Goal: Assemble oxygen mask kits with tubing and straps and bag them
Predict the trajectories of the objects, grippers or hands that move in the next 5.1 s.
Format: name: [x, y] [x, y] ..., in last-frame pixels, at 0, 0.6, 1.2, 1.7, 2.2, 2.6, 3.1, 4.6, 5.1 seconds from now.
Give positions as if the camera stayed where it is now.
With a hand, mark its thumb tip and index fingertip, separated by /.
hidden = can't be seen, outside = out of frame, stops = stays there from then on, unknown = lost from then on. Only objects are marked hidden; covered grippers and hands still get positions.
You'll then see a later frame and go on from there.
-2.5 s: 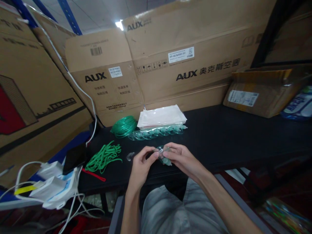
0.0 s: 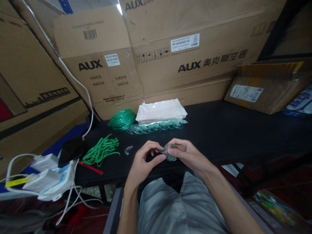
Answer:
clear green oxygen mask: [170, 153] [166, 158] [165, 163] [166, 166] [165, 163] [165, 163] [165, 145] [160, 150] [160, 150]
green elastic strap: hidden hidden hidden hidden hidden hidden hidden [96, 143] [79, 114]
left hand: [164, 155]/[163, 152] [165, 161]/[163, 157] [166, 166]/[164, 166] [168, 171]/[165, 172] [167, 169]/[164, 170] [168, 168]/[164, 168] [161, 147]/[161, 149] [92, 144]/[94, 143] [79, 127]/[77, 126]
right hand: [166, 152]/[166, 151] [165, 163]/[166, 160] [166, 171]/[168, 165] [166, 175]/[169, 171] [165, 174]/[168, 169] [165, 171]/[168, 168] [160, 152]/[162, 138] [157, 154]/[154, 143] [157, 155]/[154, 143]

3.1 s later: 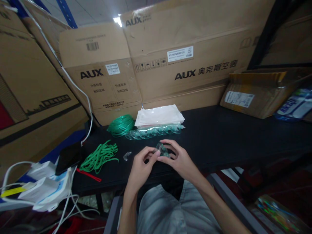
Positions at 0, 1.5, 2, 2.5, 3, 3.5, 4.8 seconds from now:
clear green oxygen mask: [163, 151] [158, 155] [159, 156] [176, 141] [179, 138] [178, 138] [175, 142]
green elastic strap: hidden [96, 149] [81, 121] [153, 149] [159, 150] [152, 142] [149, 152]
left hand: [160, 153]/[160, 154] [91, 150]/[93, 149] [80, 134]/[78, 132] [151, 144]/[146, 138] [168, 152]/[166, 146] [167, 146]/[168, 147] [167, 147]/[169, 147]
right hand: [158, 157]/[160, 144] [156, 160]/[153, 148] [156, 160]/[152, 149] [176, 141]/[173, 134] [179, 137]/[174, 134] [180, 136]/[177, 131] [175, 141]/[173, 137]

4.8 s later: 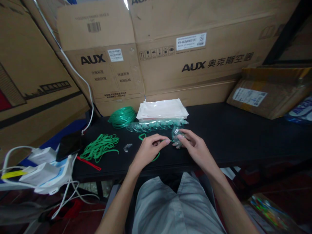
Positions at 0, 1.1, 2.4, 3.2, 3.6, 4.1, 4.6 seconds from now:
clear green oxygen mask: [177, 136] [176, 137] [173, 143] [172, 145] stops
green elastic strap: [150, 146] [150, 146] [155, 148] [158, 147] [159, 145] [163, 142] [159, 145]
left hand: [169, 141]/[171, 142] [173, 145]/[174, 146] [170, 142]/[170, 137] [175, 145]/[175, 141] [171, 145]/[173, 141] [169, 142]/[169, 140] [170, 141]/[171, 139]
right hand: [177, 136]/[176, 132] [176, 138]/[176, 134] [173, 143]/[173, 143] [172, 143]/[171, 144] [174, 140]/[173, 142] [185, 132]/[184, 134] [170, 144]/[175, 124]

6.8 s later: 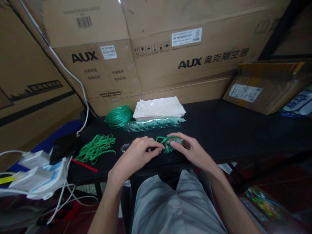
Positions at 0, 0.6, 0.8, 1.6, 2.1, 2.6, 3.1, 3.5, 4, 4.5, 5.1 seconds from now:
clear green oxygen mask: [172, 144] [173, 144] [172, 145] [171, 145] [172, 144] [173, 144] [172, 143] [169, 144] [168, 144] [162, 143] [162, 144]
left hand: [161, 150]/[166, 150] [160, 152]/[167, 151] [160, 152]/[167, 151] [163, 152]/[167, 152] [164, 151]/[167, 152] [166, 150]/[169, 149] [171, 151]/[173, 140] [169, 149]/[171, 142] [167, 146]/[169, 142] [160, 143]/[163, 140] [161, 145]/[164, 142]
right hand: [170, 143]/[166, 138] [170, 143]/[167, 139] [170, 143]/[167, 139] [170, 149]/[164, 140] [171, 147]/[166, 138] [171, 143]/[169, 139] [172, 137]/[172, 134] [169, 144]/[169, 145] [172, 140]/[172, 143] [176, 136]/[176, 138] [175, 136]/[176, 139]

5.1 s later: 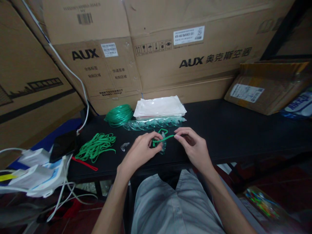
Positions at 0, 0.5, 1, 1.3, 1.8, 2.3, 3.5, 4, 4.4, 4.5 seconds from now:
clear green oxygen mask: [163, 143] [168, 136] [183, 131] [178, 132] [177, 134] [179, 135] stops
green elastic strap: [163, 138] [162, 130] [171, 133] [170, 136] [168, 135] [167, 132] stops
coiled green oxygen tube: hidden hidden hidden hidden hidden hidden [121, 111] [108, 101] [102, 80] [105, 77]
left hand: [162, 145]/[164, 141] [166, 134]/[162, 136] [165, 133]/[163, 136] [164, 132]/[165, 129] [167, 134]/[166, 135] [173, 138]/[177, 140] [124, 109]/[121, 107] [105, 89]/[102, 87] [97, 59]/[98, 66] [98, 54]/[100, 65]
right hand: [176, 135]/[177, 138] [169, 138]/[169, 133] [181, 132]/[179, 126] [175, 135]/[174, 128] [171, 137]/[170, 128] [168, 139]/[170, 128] [170, 139]/[170, 133] [170, 139]/[171, 133] [171, 138]/[171, 132] [172, 138]/[172, 132]

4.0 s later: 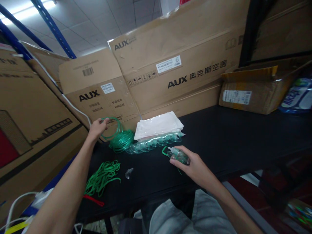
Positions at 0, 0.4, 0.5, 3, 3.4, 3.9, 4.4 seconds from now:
clear green oxygen mask: [179, 155] [179, 155] [180, 154] [191, 181] [190, 182] [183, 173] [179, 172]
green elastic strap: [166, 152] [165, 152] [166, 153] [182, 169] [182, 167] [204, 194] [209, 200]
coiled green oxygen tube: [111, 129] [103, 115] [105, 114] [166, 167] [166, 167] [170, 170] [173, 174]
left hand: [108, 119]/[105, 118] [98, 102]/[99, 106] [98, 99]/[101, 106] [170, 212]/[183, 207] [143, 160]/[153, 156] [146, 168]/[154, 171] [166, 178]/[168, 177]
right hand: [170, 160]/[171, 152] [171, 159]/[171, 152] [171, 158]/[171, 152] [193, 191]/[178, 183] [194, 189]/[179, 184] [185, 182]/[173, 171] [178, 182]/[171, 173]

